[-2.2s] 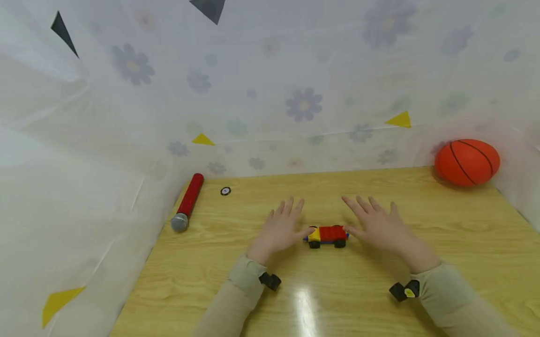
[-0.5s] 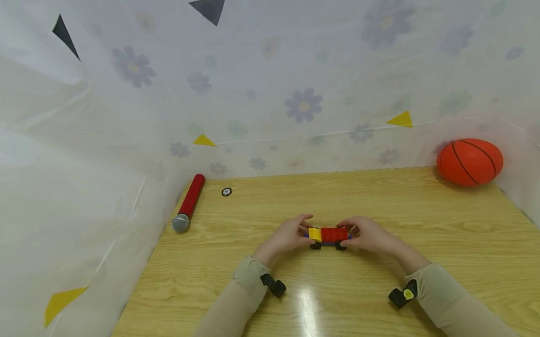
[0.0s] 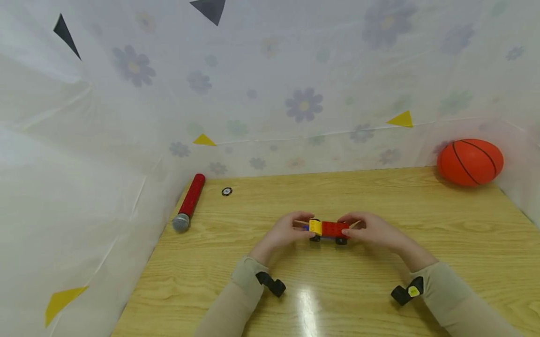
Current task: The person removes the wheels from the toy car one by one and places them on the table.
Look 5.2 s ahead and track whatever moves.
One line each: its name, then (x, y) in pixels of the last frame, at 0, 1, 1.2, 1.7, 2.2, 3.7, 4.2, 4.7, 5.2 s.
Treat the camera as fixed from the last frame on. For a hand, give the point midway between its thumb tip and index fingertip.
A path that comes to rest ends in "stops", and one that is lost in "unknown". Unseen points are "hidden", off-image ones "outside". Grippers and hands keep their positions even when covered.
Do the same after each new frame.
red, yellow and blue toy car: (328, 229) (324, 217) (322, 216) (319, 217) (320, 219) (319, 215) (316, 212) (313, 210) (311, 209)
black toy wheel: hidden hidden (337, 218) (334, 221) (334, 224) (347, 214) (353, 208) stops
black toy wheel: (316, 219) (318, 200) (318, 200) (319, 201) (320, 202) (320, 198) (315, 194) (312, 192) (310, 191)
black toy wheel: (341, 241) (326, 233) (323, 232) (318, 232) (318, 234) (317, 231) (315, 228) hidden hidden
left hand: (317, 225) (317, 203) (315, 200) (313, 200) (313, 200) (314, 200) (312, 200) (306, 197) (304, 197)
right hand: (342, 228) (336, 221) (335, 222) (335, 219) (335, 225) (349, 214) (355, 206) (354, 203) (355, 207)

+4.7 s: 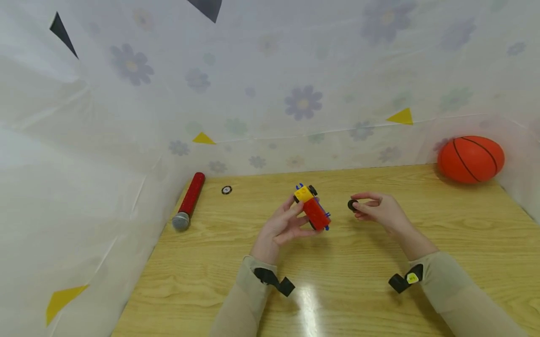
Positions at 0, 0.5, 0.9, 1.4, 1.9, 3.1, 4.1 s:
black toy wheel: (353, 205) (352, 208) (352, 213) (353, 216) stops
black toy wheel: (312, 190) (310, 189) (309, 188) (307, 187) (308, 187) (312, 187) (325, 196)
right hand: (354, 200) (355, 205) (355, 211) (355, 214) (356, 215) (349, 205) (334, 197)

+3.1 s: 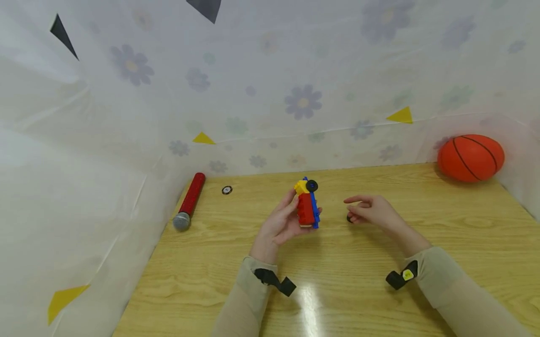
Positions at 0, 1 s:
black toy wheel: (311, 186) (325, 195)
right hand: (349, 204) (334, 197)

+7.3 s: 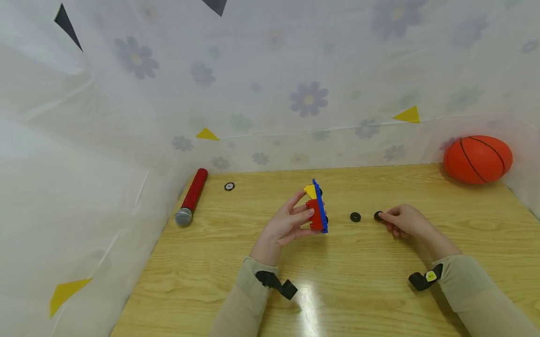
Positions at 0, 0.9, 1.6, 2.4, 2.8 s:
black toy wheel: (327, 220) (324, 219) hidden hidden (306, 211)
right hand: (384, 222) (386, 218) (365, 190) (339, 192) (338, 198)

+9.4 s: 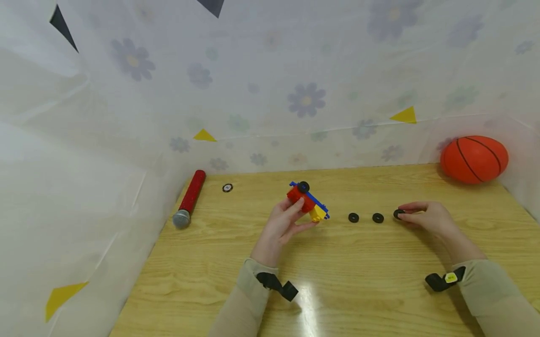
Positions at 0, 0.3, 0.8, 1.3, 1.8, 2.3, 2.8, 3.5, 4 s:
red, yellow and blue toy car: (308, 202) (307, 201) (307, 201) (307, 201) (308, 201) (307, 203) (310, 207) (317, 211) (317, 212)
black toy wheel: (303, 187) (301, 186) (302, 186) (302, 186) (305, 186) (310, 187) (315, 191) (325, 196) (326, 198)
left hand: (306, 196) (304, 195) (305, 195) (305, 195) (305, 194) (306, 194) (310, 197) (320, 201) (320, 203)
right hand: (400, 212) (401, 214) (394, 215) (398, 218) (399, 205) (373, 191) (349, 191) (330, 192) (327, 195)

